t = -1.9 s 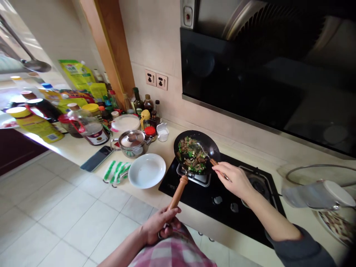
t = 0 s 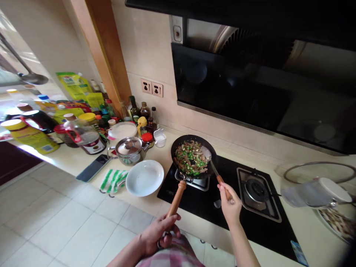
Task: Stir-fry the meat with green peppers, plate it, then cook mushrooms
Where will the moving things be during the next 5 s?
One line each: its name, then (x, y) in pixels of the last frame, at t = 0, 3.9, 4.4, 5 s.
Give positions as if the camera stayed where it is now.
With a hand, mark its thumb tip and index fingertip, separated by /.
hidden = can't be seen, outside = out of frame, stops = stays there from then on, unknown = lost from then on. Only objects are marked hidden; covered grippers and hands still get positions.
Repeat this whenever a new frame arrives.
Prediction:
metal spatula with wooden handle: (215, 171) (205, 185) (230, 172) (222, 171)
clear water pitcher with white lid: (316, 194) hidden (171, 163) (170, 155)
right hand: (224, 191)/(223, 186) (212, 199)/(202, 195) (246, 176)/(242, 173) (237, 171)/(233, 170)

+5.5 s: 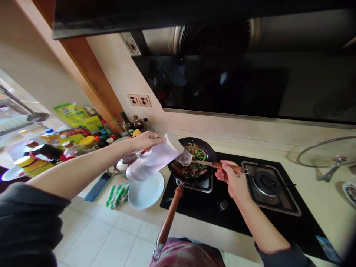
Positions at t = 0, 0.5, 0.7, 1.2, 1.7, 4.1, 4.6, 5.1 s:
metal spatula with wooden handle: (210, 164) (212, 165) (219, 172) (217, 178) (209, 171) (203, 183) (212, 157) (213, 153)
clear water pitcher with white lid: (155, 159) (146, 165) (147, 170) (153, 169) (152, 161) (303, 259) stops
left hand: (167, 141)/(154, 146) (150, 145)/(138, 154) (156, 149)/(144, 156) (170, 150)/(157, 153) (150, 135)/(139, 145) unknown
right hand: (223, 163)/(222, 162) (223, 175)/(222, 171) (231, 176)/(231, 172) (229, 176)/(228, 174) (220, 187)/(217, 180) (227, 210)/(219, 196) (217, 158)/(216, 156) (214, 151)/(215, 151)

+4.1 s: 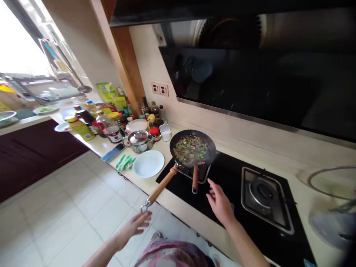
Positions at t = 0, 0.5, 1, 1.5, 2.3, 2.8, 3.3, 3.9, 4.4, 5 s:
metal spatula with wooden handle: (196, 168) (209, 145) (210, 141) (211, 144) (200, 142) (184, 163) (198, 165) (199, 146) (184, 165) (199, 145)
right hand: (211, 195)/(207, 182) (212, 145)/(212, 145) (211, 139)/(212, 139) (212, 132)/(212, 135) (200, 146)/(198, 145) (191, 176)/(184, 174) (202, 184)/(196, 179) (200, 154)/(199, 152) (193, 178)/(186, 177) (205, 138)/(206, 140)

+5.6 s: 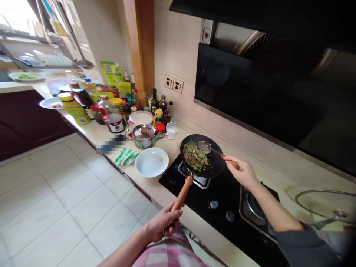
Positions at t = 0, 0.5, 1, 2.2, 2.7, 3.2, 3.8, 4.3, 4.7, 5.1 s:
metal spatula with wooden handle: (219, 154) (215, 179) hidden (207, 174) (220, 155) (205, 166) (225, 154) (228, 151) (216, 156) (210, 170)
right hand: (223, 162)/(220, 160) (230, 203)/(217, 198) unknown

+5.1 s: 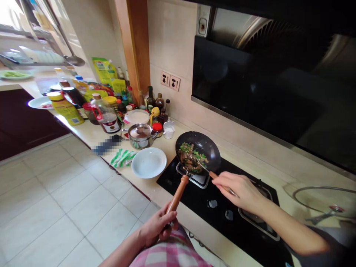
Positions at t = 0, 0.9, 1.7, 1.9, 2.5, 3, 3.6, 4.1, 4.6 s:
metal spatula with wooden handle: (209, 171) (211, 160) (221, 168) (212, 164) (232, 159) (232, 157) (221, 150) (203, 169) (205, 167)
right hand: (224, 183)/(216, 182) (217, 174)/(210, 172) (228, 174)/(227, 171) (226, 175)/(225, 172) (238, 166)/(237, 164) (238, 147)/(238, 148) (229, 144)/(228, 145) (212, 183)/(204, 179) (213, 176)/(208, 176)

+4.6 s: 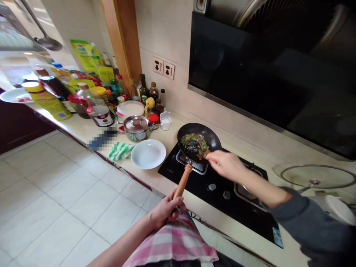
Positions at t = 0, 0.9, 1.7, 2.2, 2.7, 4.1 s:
metal spatula with wooden handle: (206, 154) (214, 140) (213, 165) (215, 150) (215, 140) (212, 144)
right hand: (214, 161)/(209, 161) (226, 138)/(224, 139) (228, 178)/(219, 179) unknown

